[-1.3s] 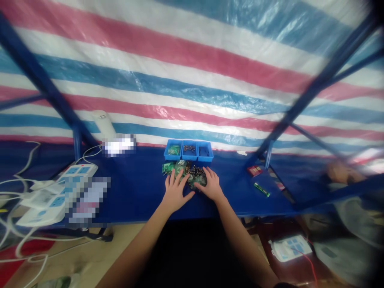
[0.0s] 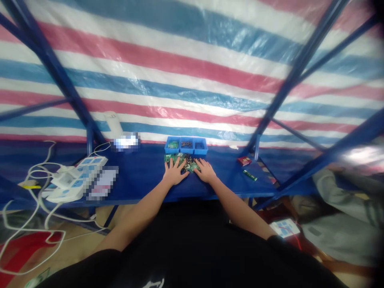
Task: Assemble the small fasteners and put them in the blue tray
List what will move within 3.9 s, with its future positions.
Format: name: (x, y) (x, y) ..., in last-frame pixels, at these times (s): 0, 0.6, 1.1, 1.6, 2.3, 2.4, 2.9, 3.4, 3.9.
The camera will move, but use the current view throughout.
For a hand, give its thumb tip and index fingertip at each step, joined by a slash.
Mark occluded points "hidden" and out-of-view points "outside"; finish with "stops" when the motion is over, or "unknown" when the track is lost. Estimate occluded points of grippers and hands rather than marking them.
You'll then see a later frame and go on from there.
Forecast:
left hand: (189, 173)/(186, 160) (188, 173)/(187, 162) (187, 171)/(179, 173) (184, 160)/(181, 165) (178, 153)/(174, 161) (178, 153)/(174, 161) (182, 155)/(177, 162) stops
right hand: (195, 170)/(196, 160) (202, 166)/(201, 163) (200, 168)/(205, 172) (198, 165)/(205, 168) (199, 157)/(201, 161) (198, 160)/(198, 161) (196, 161)/(195, 161) stops

